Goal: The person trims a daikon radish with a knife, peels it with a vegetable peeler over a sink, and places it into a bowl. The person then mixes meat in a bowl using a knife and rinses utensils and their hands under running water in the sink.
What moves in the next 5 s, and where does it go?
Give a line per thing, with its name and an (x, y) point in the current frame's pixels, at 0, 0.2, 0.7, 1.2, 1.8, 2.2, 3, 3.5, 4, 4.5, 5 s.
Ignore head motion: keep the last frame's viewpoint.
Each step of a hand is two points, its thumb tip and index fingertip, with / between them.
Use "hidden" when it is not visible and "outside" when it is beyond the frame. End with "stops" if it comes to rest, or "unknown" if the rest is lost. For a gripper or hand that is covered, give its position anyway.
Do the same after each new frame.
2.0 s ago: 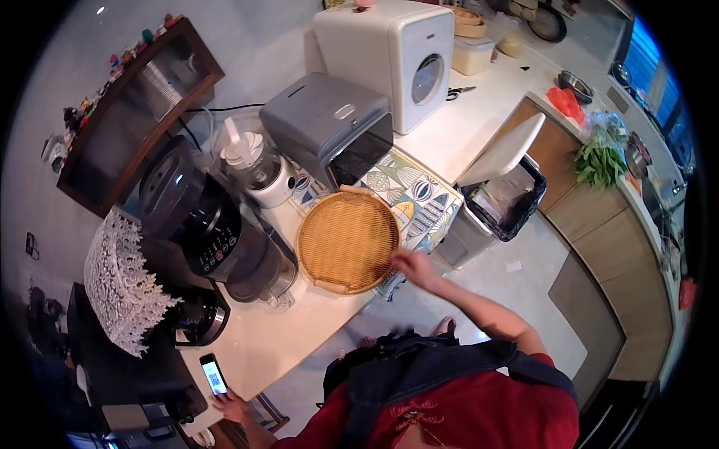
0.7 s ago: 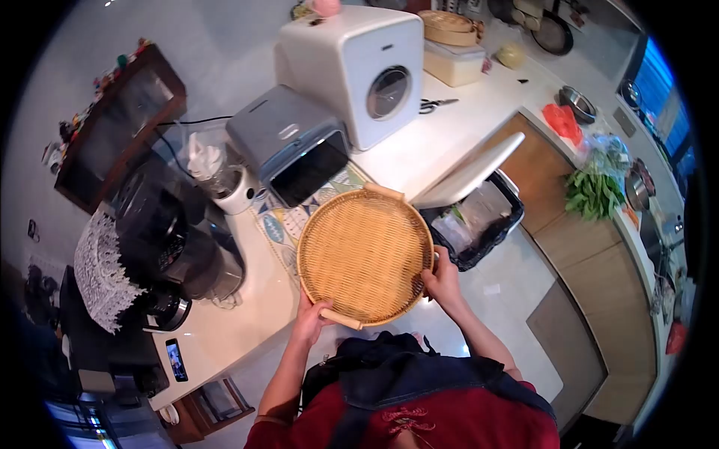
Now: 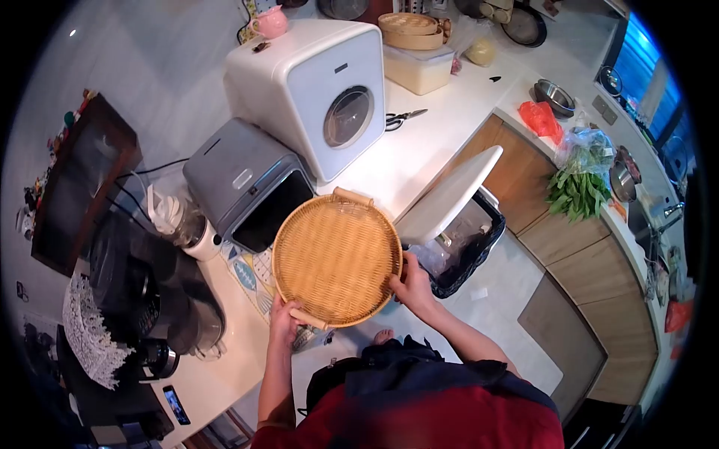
round woven tray with handles: (337, 260) (359, 223) (506, 129) (558, 116) (506, 99) (491, 103) (432, 120) stops
black and white kitchen scissors: (401, 118) (401, 118) (401, 118) (401, 118) (405, 114) (406, 129) (471, 98) (514, 95) (522, 92) (532, 96) (539, 99)
black scissor sheath: (495, 79) (495, 79) (495, 79) (495, 79) (495, 79) (495, 79) (495, 79) (496, 77) (491, 89) (515, 63) (526, 65)
left hand: (297, 304)/(291, 283) (308, 263)/(303, 242) (441, 160)/(426, 136) (534, 136)/(513, 123) (418, 122)/(407, 112) (412, 128)/(404, 125) (482, 105)/(474, 99) (516, 92)/(514, 96) (524, 90)/(522, 91) (536, 94)/(530, 91) (545, 98)/(536, 94)
right hand: (391, 277)/(400, 257) (415, 246)/(429, 220) (542, 157)/(543, 147) (575, 135)/(573, 123) (532, 115)/(529, 106) (516, 110)/(512, 102) (457, 112)/(452, 103) (500, 76)/(495, 70) (497, 92)/(495, 87) (521, 60)/(515, 57) (528, 57)/(524, 57)

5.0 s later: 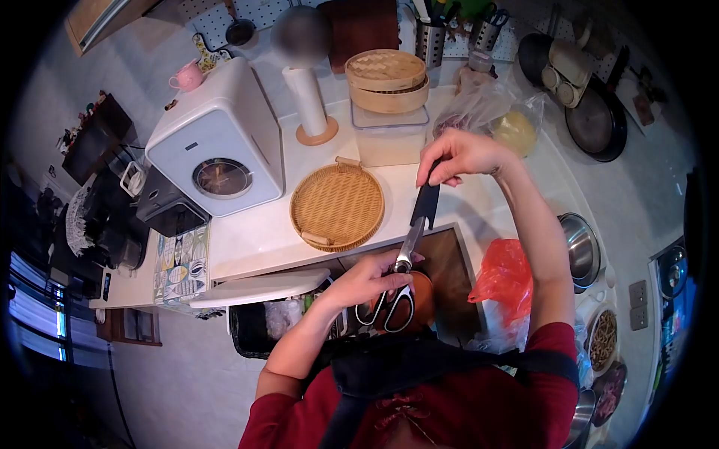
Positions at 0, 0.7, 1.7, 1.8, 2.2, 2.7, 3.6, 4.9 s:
black and white kitchen scissors: (399, 273) (382, 239) (497, 62) (506, 34) (506, 6) (493, 16) hidden hidden
black scissor sheath: (427, 200) (415, 239) (477, 80) (487, 44) (493, 14) hidden hidden hidden
red plastic bag: (503, 277) (503, 277) (503, 277) (503, 277) (503, 277) (503, 277) (503, 277) (329, 336)
left hand: (411, 279)/(418, 260) (340, 213)/(359, 215) (431, 238)/(441, 211) (421, 234)/(441, 209) (419, 229)/(438, 206) (420, 231)/(439, 207) (426, 252)/(432, 229) (256, 368)/(260, 368)
right hand: (434, 184)/(422, 182) (430, 233)/(424, 227) (484, 64)/(484, 60) (494, 35)/(492, 35) (496, 2)/(496, 5) (492, 14)/(501, 13) (546, 239)/(544, 227) (370, 327)/(359, 317)

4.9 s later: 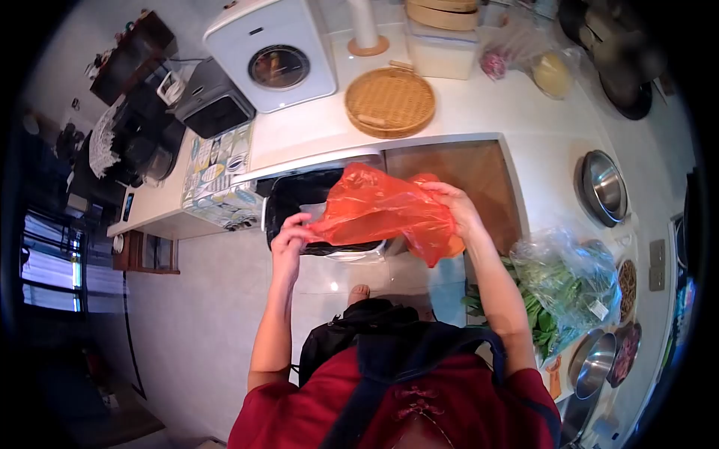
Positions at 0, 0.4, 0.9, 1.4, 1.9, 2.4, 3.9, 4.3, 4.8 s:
red plastic bag: (384, 211) (312, 215) (335, 225) (334, 219) (335, 243) stops
white lidded trash bin: (320, 211) (320, 211) (320, 211) (320, 211) (328, 217) (342, 246) (330, 229) stops
clear bags of leafy greens: (556, 288) (556, 288) (556, 288) (556, 288) (556, 288) (556, 288) (560, 292) (549, 248) (539, 227)
left hand: (303, 240)/(309, 236) (278, 247)/(282, 239) (323, 241)/(329, 226) (323, 245)/(327, 231) (332, 257)/(338, 253) (347, 290)/(354, 278) (560, 290)/(567, 260) (551, 230)/(569, 209) (537, 209)/(551, 187)
right hand: (433, 195)/(422, 185) (341, 211)/(331, 197) (357, 223)/(358, 211) (338, 226)/(342, 221) (366, 256)/(367, 251) (385, 283)/(384, 279) (595, 318)/(597, 315) (582, 280)/(594, 283) (607, 254)/(610, 249)

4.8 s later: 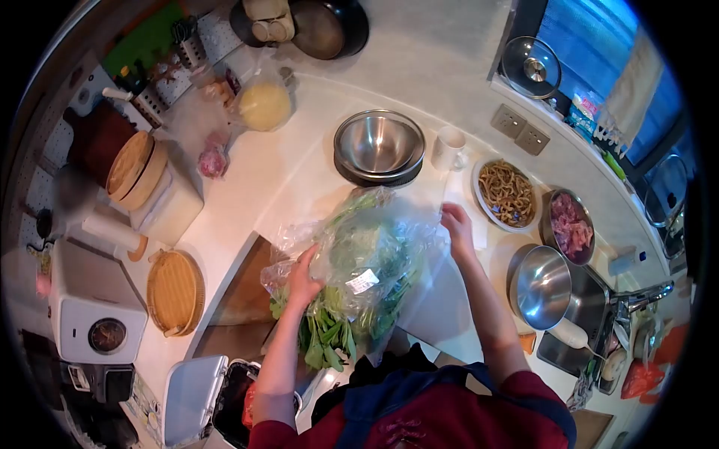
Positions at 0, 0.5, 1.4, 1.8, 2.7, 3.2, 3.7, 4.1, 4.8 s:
orange vegetable peeler: (526, 342) (526, 342) (526, 342) (527, 346) (540, 342) (559, 337) stops
white daikon radish: (567, 332) (567, 332) (567, 332) (567, 331) (563, 333) (579, 335) (597, 331) (598, 340) (567, 357)
left hand: (322, 278)/(314, 246) (337, 257)/(326, 237) (523, 308)/(509, 288) (525, 352)/(528, 331) (530, 347)/(542, 332) (545, 337)/(557, 322) (602, 354)/(598, 335) (602, 348)/(602, 341) (562, 364)/(565, 345)
right hand: (441, 217)/(442, 204) (403, 157)/(405, 158) (555, 331)/(559, 320) (580, 348)/(586, 331) (574, 336)/(571, 334) (595, 351)/(584, 347) (599, 371)/(600, 348) (597, 386)/(599, 359) (594, 365)/(588, 350)

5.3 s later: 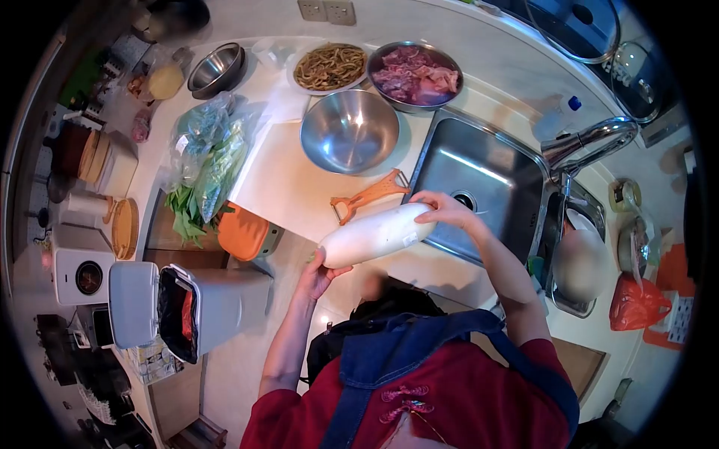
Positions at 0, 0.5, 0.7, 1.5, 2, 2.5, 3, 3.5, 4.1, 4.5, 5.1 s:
orange vegetable peeler: (370, 194) (365, 196) (369, 192) (488, 230) (483, 235) (457, 254) (459, 251) (449, 220) (480, 195) (542, 202) (444, 247)
white daikon radish: (376, 235) (375, 240) (376, 241) (385, 225) (423, 247) (427, 254) (429, 249) (428, 262) (427, 254) (434, 260) (424, 258)
left hand: (319, 248)/(336, 239) (325, 247)/(335, 239) (342, 262)/(333, 239) (367, 252)/(361, 234) (396, 246)/(418, 256) (401, 254)/(428, 263) (412, 254)/(435, 262) (407, 265)/(429, 273) (398, 259)/(421, 270) (415, 270)/(419, 266) (396, 265)/(408, 269)
right hand: (419, 222)/(411, 206) (383, 192)/(392, 170) (395, 192)/(389, 169) (475, 239)/(476, 235) (477, 230)/(474, 226) (446, 256)/(447, 252) (442, 262)/(449, 253) (444, 223)/(445, 217) (483, 182)/(480, 185) (526, 208)/(529, 208) (461, 256)/(461, 248)

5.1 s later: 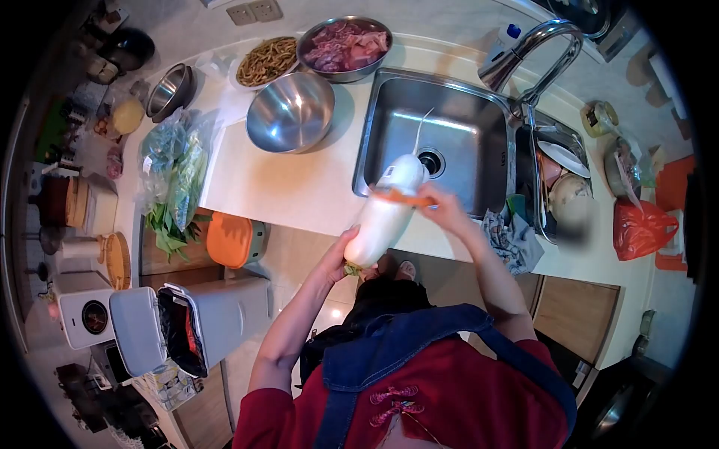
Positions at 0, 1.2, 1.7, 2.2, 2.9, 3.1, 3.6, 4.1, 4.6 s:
orange vegetable peeler: (402, 199) (451, 168) stops
white daikon radish: (385, 214) (321, 187) (311, 178) stops
left hand: (354, 226)/(372, 230) (271, 204)/(285, 208) (276, 232)/(270, 227) (400, 314)/(400, 303) (461, 292)/(460, 280) (461, 294)/(459, 282) (417, 293)/(418, 281) (220, 270)/(222, 257) (138, 217)/(136, 207)
right hand: (423, 204)/(420, 195) (479, 210)/(480, 194) (527, 266)/(530, 250) (477, 271)/(478, 263) (487, 267)/(484, 257) (488, 268)/(485, 258) (433, 289)/(423, 268) (229, 262)/(221, 250) (137, 199)/(131, 195)

